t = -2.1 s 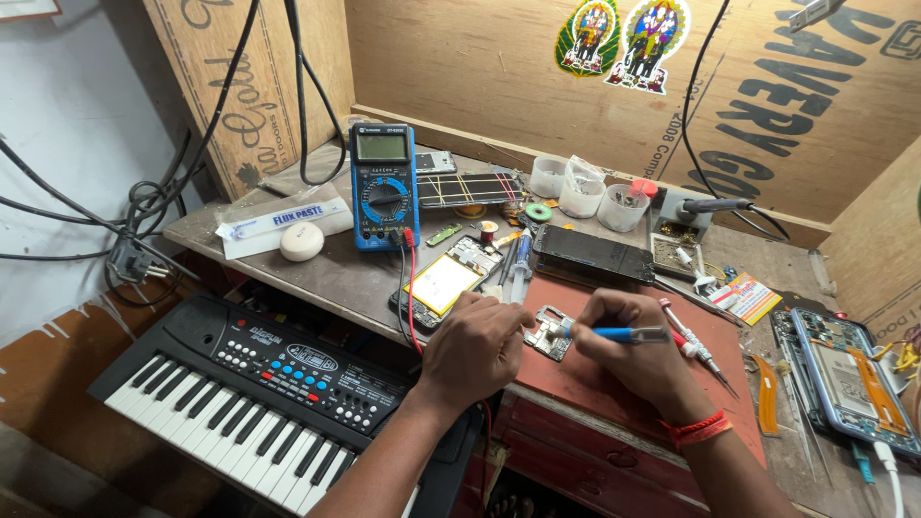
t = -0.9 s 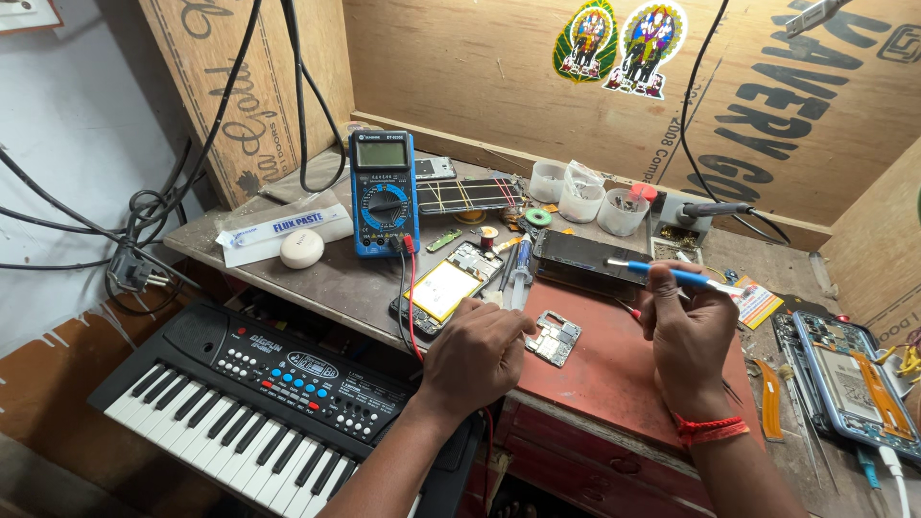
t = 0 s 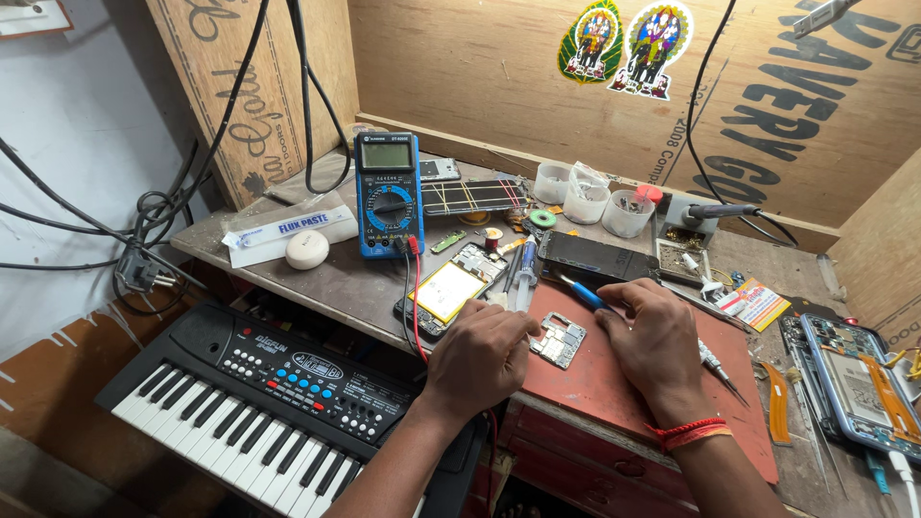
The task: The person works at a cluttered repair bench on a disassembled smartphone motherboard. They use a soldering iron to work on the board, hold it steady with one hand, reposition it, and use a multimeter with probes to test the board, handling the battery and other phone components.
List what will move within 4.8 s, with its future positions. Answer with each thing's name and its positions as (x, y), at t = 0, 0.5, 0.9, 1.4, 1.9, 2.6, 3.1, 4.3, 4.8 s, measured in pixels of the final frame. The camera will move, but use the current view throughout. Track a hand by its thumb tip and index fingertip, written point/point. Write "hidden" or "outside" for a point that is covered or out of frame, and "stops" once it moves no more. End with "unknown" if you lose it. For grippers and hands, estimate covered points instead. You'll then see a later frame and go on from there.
blue-handled precision tool: (590, 298) (609, 303) stops
smartphone motherboard: (557, 340) (558, 339) (556, 337) (560, 337) (565, 331) (568, 327) (566, 329) (610, 291) (625, 279)
open smartphone with yellow-edged battery: (452, 289) (452, 289) (452, 289) (466, 283) (465, 281) (462, 282) (454, 287) (497, 219) (422, 383)
left hand: (519, 334)/(533, 334) (519, 334)/(532, 330) (480, 312)/(446, 249) (466, 318)/(432, 258) (459, 315)/(434, 262) (466, 318)/(433, 268) (460, 308)/(425, 271) (472, 217)/(471, 210) (419, 327)/(437, 340)
right hand: (598, 313)/(601, 294) (544, 378)/(554, 303) (549, 365)/(554, 302) (554, 366)/(554, 297) (556, 360)/(561, 287) (555, 354)/(566, 276) (555, 356)/(562, 280) (597, 310)/(628, 251) (616, 296)/(650, 246)

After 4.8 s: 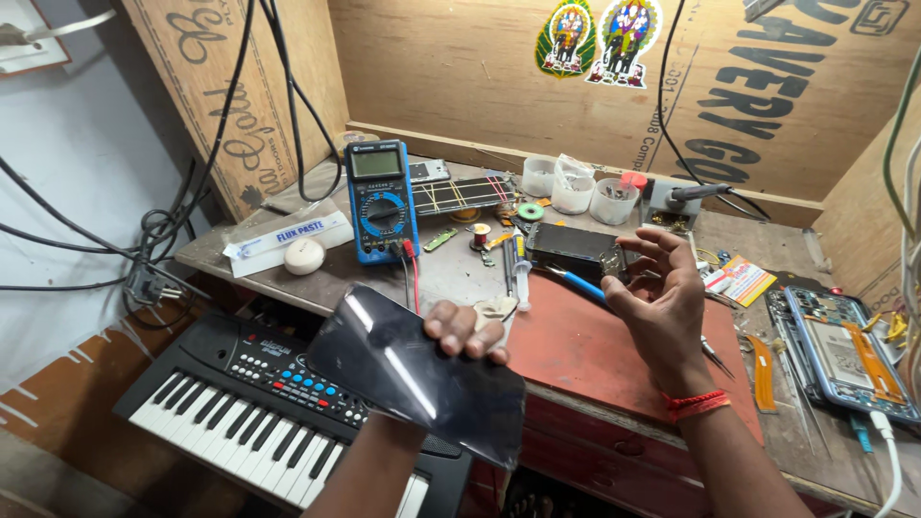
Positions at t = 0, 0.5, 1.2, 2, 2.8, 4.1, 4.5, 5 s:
smartphone motherboard: (614, 265) (622, 258) (585, 300) (572, 296) (552, 288) (551, 300) (556, 308) (546, 302)
open smartphone with yellow-edged battery: (417, 374) (529, 373) (538, 358) (544, 362) (534, 363) stops
left hand: (415, 323)/(432, 333) (510, 348)/(522, 349) (537, 327)/(524, 322) (555, 328)/(545, 288) (522, 307)/(528, 262) (526, 309)/(520, 300) (534, 333)/(536, 295) (536, 336)/(532, 267)
right hand: (606, 282)/(637, 231) (619, 277)/(644, 231) (568, 322)/(566, 284) (562, 307)/(570, 274) (569, 317)/(568, 261) (573, 304)/(582, 293) (585, 304)/(591, 304) (571, 313)/(572, 271)

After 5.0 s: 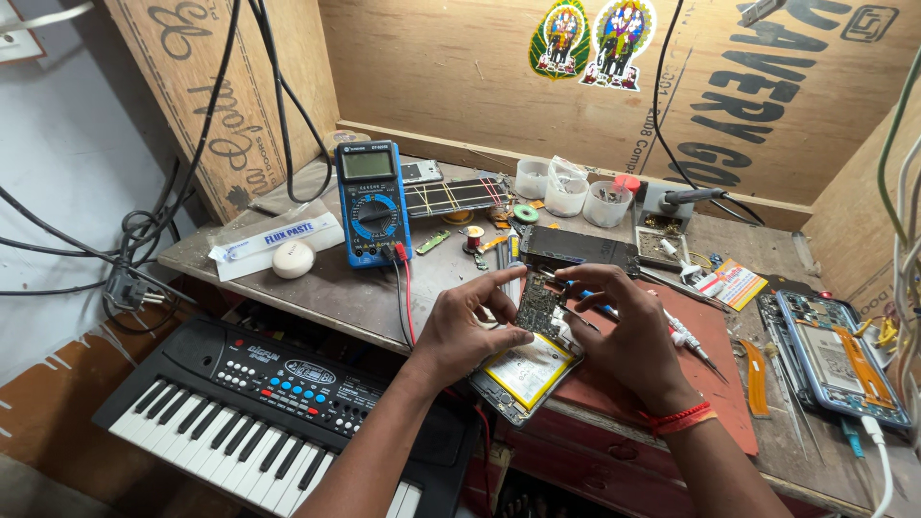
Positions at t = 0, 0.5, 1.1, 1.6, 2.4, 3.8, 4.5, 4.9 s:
smartphone motherboard: (540, 305) (544, 311) (540, 283) (547, 281) (568, 320) stops
left hand: (529, 340)/(525, 270) (540, 349)/(524, 279) (529, 319)/(515, 266) (517, 313)/(525, 272) (515, 321)/(530, 275) stops
right hand: (564, 316)/(566, 274) (543, 344)/(558, 262) (566, 306)/(566, 285) (564, 314)/(571, 276) (586, 343)/(596, 315) (581, 347)/(592, 321) (579, 347)/(589, 317) (614, 330)/(601, 318)

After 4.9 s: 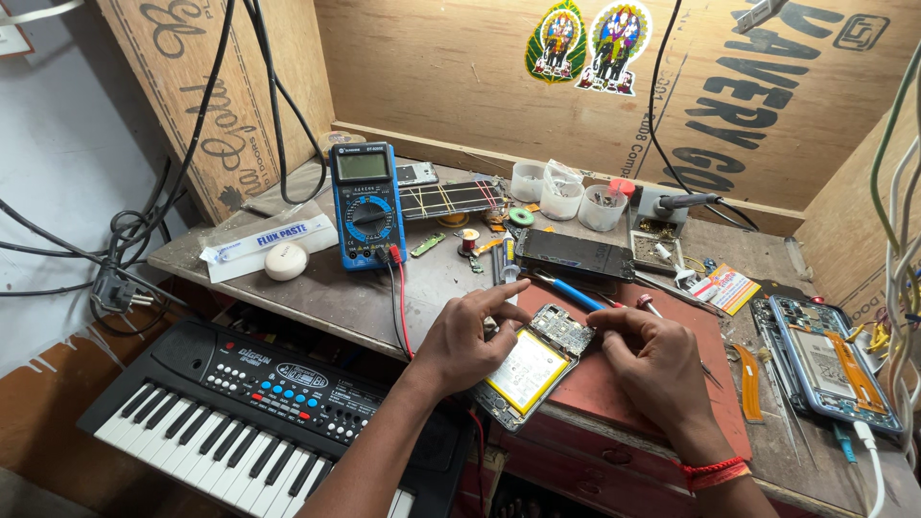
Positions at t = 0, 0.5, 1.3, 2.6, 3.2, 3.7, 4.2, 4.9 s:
left hand: (508, 324)/(527, 277) (506, 325)/(526, 279) (509, 330)/(531, 319) (512, 339)/(539, 309) (528, 362)/(548, 313) (524, 367)/(547, 326) (527, 370)/(546, 327) (522, 374)/(538, 321)
right hand: (609, 334)/(596, 322) (599, 335)/(593, 317) (582, 342)/(582, 322) (628, 333)/(602, 300) (611, 336)/(586, 323) (600, 343)/(581, 334) (604, 341)/(585, 331) (608, 339)/(587, 320)

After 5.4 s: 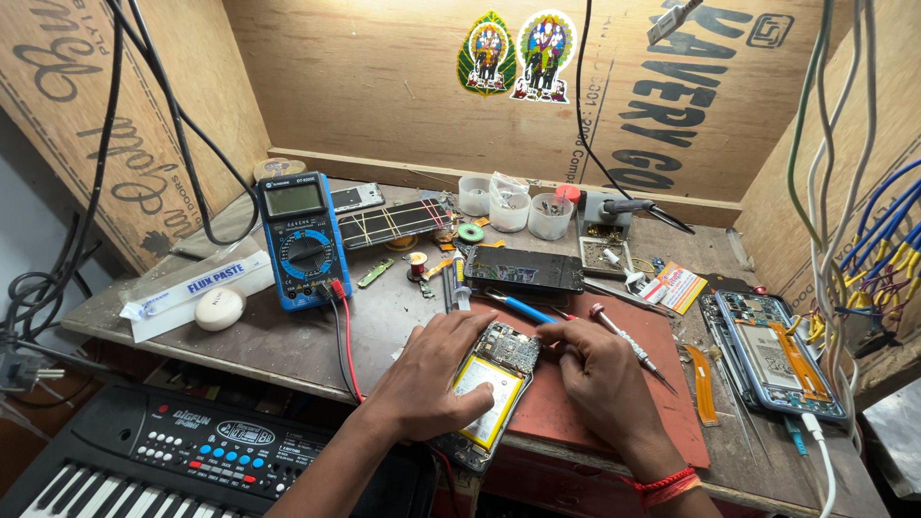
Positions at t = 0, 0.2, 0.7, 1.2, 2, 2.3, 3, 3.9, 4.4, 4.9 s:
smartphone motherboard: (509, 350) (512, 351) (515, 350) (526, 364) (534, 379) (535, 378) (535, 385) stops
left hand: (486, 393)/(489, 309) (484, 397)/(487, 306) (511, 445)/(471, 315) (466, 441)/(473, 314) (492, 424)/(505, 328) (493, 423)/(501, 317) (497, 433)/(506, 313) (535, 453)/(524, 348) (535, 458)/(544, 368) (534, 453)/(531, 376)
right hand: (567, 348)/(542, 329) (550, 352)/(540, 332) (550, 355)/(548, 335) (565, 353)/(548, 332) (565, 403)/(550, 329) (564, 404)/(553, 330) (562, 413)/(548, 327) (593, 366)/(586, 315) (586, 360)/(575, 327) (583, 375)/(565, 367)

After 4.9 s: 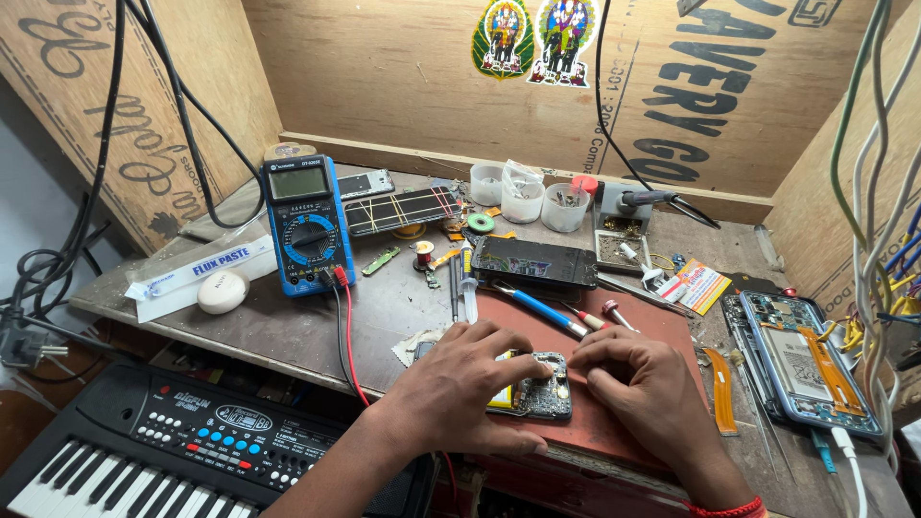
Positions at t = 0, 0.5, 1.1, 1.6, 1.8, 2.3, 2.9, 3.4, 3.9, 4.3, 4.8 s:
open smartphone with yellow-edged battery: (504, 391) (504, 391) (503, 392) (491, 382) (489, 381) (487, 381) (486, 382) (491, 381) (496, 382) (505, 382) (494, 388)
left hand: (539, 453)/(539, 373) (540, 454)/(544, 372) (542, 435)/(548, 370) (551, 381)/(541, 365) (550, 385)/(542, 370) (547, 400)/(540, 372) (545, 402)/(534, 367) (548, 401)/(534, 373) (543, 407)/(540, 376) (535, 420)/(551, 373) (513, 366)/(537, 325)
right hand: (594, 374)/(575, 366) (595, 379)/(571, 368) (589, 364)/(579, 345) (591, 377)/(580, 334) (591, 380)/(577, 333) (593, 378)/(573, 334) (582, 378)/(568, 336) (555, 421)/(552, 345) (553, 418)/(559, 327) stops

